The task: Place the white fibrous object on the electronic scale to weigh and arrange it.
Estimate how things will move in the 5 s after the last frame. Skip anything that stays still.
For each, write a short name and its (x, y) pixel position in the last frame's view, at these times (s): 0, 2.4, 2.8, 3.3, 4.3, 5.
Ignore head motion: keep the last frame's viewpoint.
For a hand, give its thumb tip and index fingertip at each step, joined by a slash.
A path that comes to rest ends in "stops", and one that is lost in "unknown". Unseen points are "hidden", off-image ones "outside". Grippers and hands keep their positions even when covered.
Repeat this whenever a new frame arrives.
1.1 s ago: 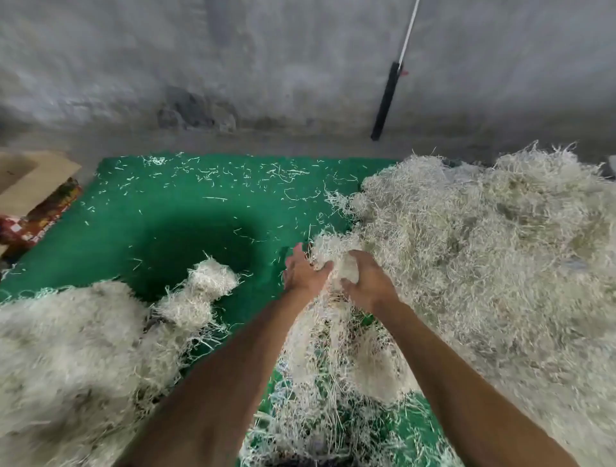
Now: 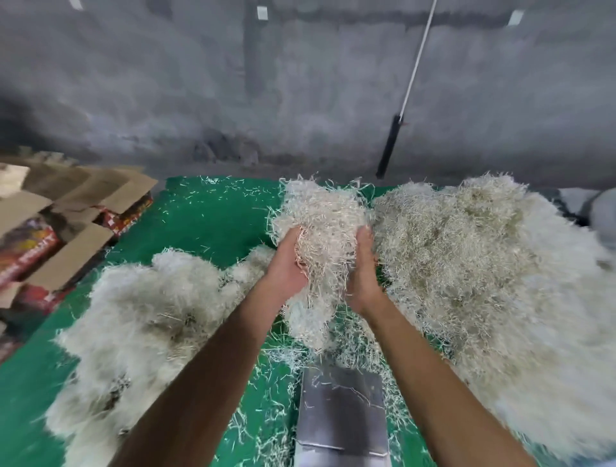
white fibre clump: (323, 236) (396, 282) (383, 299) (370, 306) (346, 407) (346, 401)
white fibre clump: hidden (273, 278) (285, 347) (274, 398) stops
left hand: (308, 278)/(301, 225) (267, 276)/(262, 280) (273, 339)/(241, 313) (370, 369)/(348, 337) (278, 397)/(278, 381) (301, 407)/(297, 404)
right hand: (365, 226)/(354, 225) (413, 253)/(433, 258) (388, 273)/(416, 275) (368, 285)/(397, 272) (333, 382)/(354, 352) (357, 360)/(367, 352)

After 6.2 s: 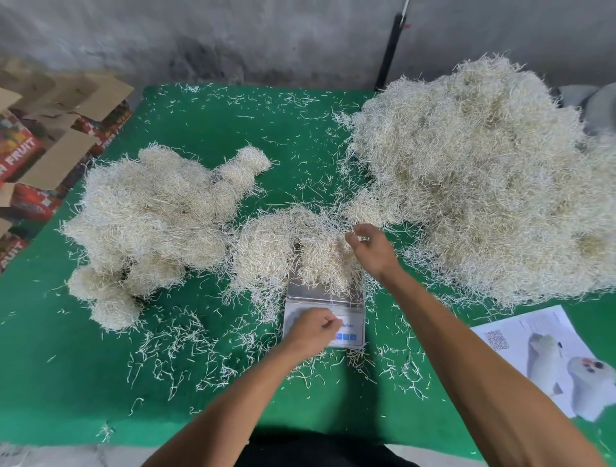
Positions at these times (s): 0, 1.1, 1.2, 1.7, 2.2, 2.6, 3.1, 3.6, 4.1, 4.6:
white fibre clump: (329, 262) (329, 262) (324, 259) (324, 245) (324, 236) (340, 231) (318, 225) (350, 211) (328, 270) (333, 266)
left hand: (340, 322)/(338, 331) (308, 301)/(311, 305) (307, 300)/(311, 304) (304, 250)/(300, 241) (289, 232)/(293, 226) (201, 267)/(207, 274) (291, 224)/(285, 215) (217, 302)/(221, 307) (272, 271)/(272, 258) (286, 273)/(290, 264)
right hand: (348, 233)/(354, 226) (327, 243)/(344, 231) (313, 254)/(338, 234) (320, 250)/(344, 227) (329, 216)/(358, 204) (347, 205)/(376, 202) (331, 195)/(355, 193) (367, 181)/(386, 193) (318, 242)/(344, 233) (347, 231)/(363, 229)

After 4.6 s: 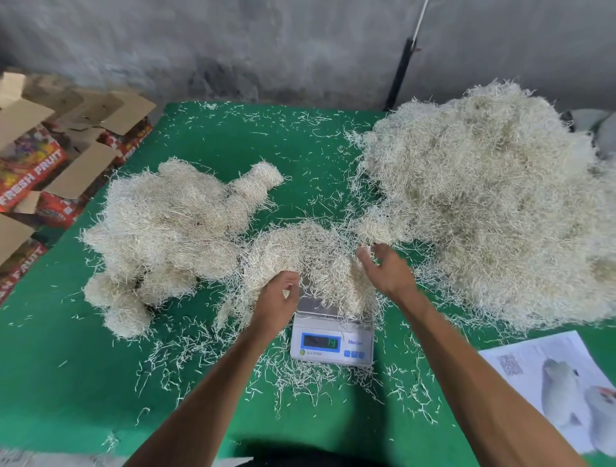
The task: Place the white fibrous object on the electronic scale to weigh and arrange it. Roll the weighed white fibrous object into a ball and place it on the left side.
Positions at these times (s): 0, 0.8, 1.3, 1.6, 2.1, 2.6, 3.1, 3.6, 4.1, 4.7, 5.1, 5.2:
white fibre clump: (343, 282) (343, 282) (368, 290) (413, 282) (368, 240) (322, 228) (235, 257) (159, 290) (164, 349) stops
white fibre clump: (274, 260) (274, 260) (274, 260) (274, 260) (274, 260) (274, 260) (274, 260) (274, 260) (256, 250) (265, 211) (312, 208) (324, 218)
left hand: (296, 287)/(300, 278) (296, 282)/(299, 276) (374, 269)/(354, 252) (406, 264)/(406, 271) (349, 247)/(361, 270) (311, 239)/(336, 241) (238, 241)/(250, 235) (123, 271)/(148, 267) (204, 256)/(202, 247) (250, 223)/(246, 228) (303, 210)/(285, 206) (318, 242)/(286, 217)
right hand: (358, 247)/(374, 246) (354, 248)/(370, 248) (399, 269)/(376, 286) (421, 260)/(403, 265) (383, 200)/(366, 211) (315, 206)/(318, 192) (218, 253)/(209, 230) (144, 277)/(141, 268) (248, 267)/(258, 229) (266, 205)/(293, 187) (318, 184)/(346, 192) (337, 190)/(360, 200)

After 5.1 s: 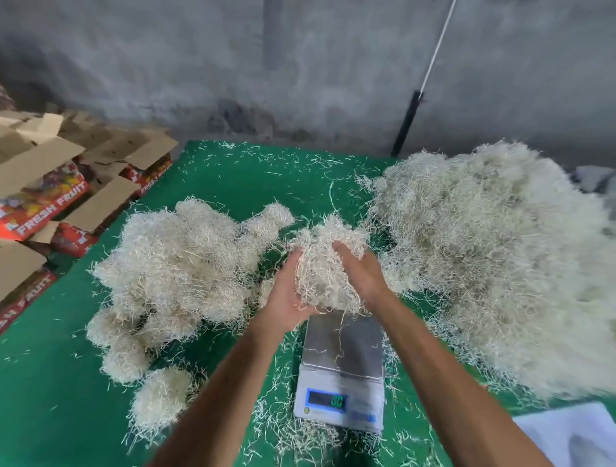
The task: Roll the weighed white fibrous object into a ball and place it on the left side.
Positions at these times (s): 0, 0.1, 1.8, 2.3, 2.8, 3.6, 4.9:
white fibre clump: (327, 265) (339, 274) (385, 287) (395, 260) (381, 271) (357, 332) (337, 314)
left hand: (317, 264)/(298, 255) (330, 296)/(299, 265) (260, 341)/(229, 311) (338, 305)/(339, 320) (269, 334)/(248, 326) (302, 329)/(296, 323) (331, 316)/(310, 313)
right hand: (333, 237)/(359, 243) (352, 245)/(373, 252) (405, 285)/(402, 279) unknown

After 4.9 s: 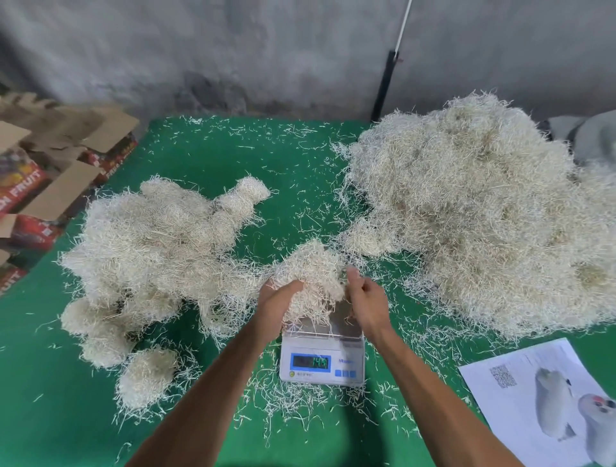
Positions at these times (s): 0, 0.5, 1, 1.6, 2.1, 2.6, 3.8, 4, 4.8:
white fibre clump: (313, 279) (259, 286) (186, 314) (244, 302) (324, 276) (315, 310) (317, 299) stops
left hand: (307, 282)/(288, 282) (244, 289)/(246, 291) (157, 322)/(168, 332) (235, 299)/(243, 302) (316, 290)/(305, 262) (284, 295)/(277, 290) (285, 304)/(279, 296) (286, 303)/(281, 297) (282, 313)/(278, 309)
right hand: (350, 271)/(345, 291) (382, 263)/(403, 266) (342, 215)/(367, 216) (281, 256)/(283, 270) (320, 258)/(342, 256) (321, 277)/(328, 265) (328, 284)/(347, 262) (328, 284)/(349, 261) (323, 281)/(347, 258)

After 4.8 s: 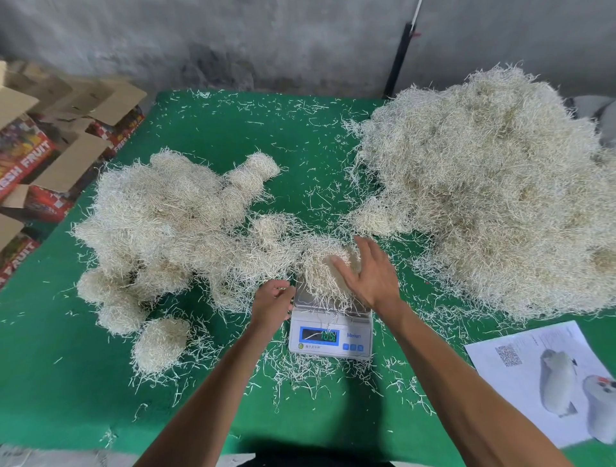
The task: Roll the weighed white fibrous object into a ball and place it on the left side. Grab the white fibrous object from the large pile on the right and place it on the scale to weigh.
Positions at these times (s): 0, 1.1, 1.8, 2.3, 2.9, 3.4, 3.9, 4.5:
white fibre clump: (327, 273) (262, 264) (235, 260) (208, 225) (257, 222) stops
white fibre clump: (248, 268) (248, 268) (248, 268) (248, 268) (254, 261) (277, 230) (291, 197) (326, 259)
left hand: (293, 287)/(288, 284) (265, 286)/(267, 266) (239, 240)/(256, 241) (185, 218)/(199, 209) (239, 269)/(241, 274) (266, 235)/(277, 240) (274, 197)/(312, 212) (293, 276)/(295, 278)
right hand: (335, 256)/(359, 234) (240, 253)/(244, 243) (210, 237)/(202, 219) (190, 202)/(196, 205) (258, 247)/(269, 242) (266, 209)/(292, 209) (289, 166)/(277, 183) (314, 252)/(326, 233)

